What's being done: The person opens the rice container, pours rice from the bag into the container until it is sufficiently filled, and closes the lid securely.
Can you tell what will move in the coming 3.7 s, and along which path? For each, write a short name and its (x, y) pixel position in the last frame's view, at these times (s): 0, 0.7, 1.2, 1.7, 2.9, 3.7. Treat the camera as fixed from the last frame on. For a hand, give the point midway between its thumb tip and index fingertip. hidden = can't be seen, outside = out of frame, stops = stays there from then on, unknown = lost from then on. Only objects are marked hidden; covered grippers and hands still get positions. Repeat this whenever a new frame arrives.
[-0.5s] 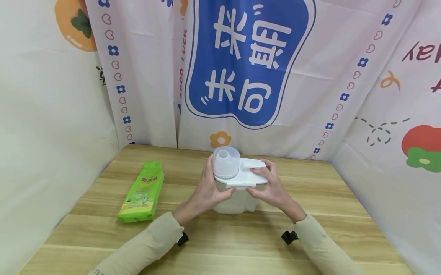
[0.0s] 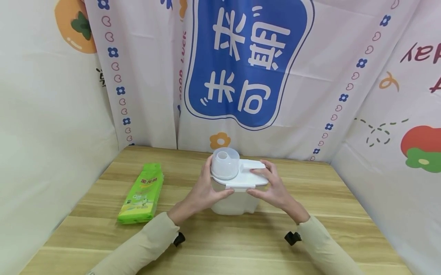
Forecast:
left hand: (219, 172) (217, 172) (214, 171) (209, 166) (237, 192) (240, 190)
right hand: (244, 181) (253, 164) (251, 166) (249, 171) (244, 185) (248, 182)

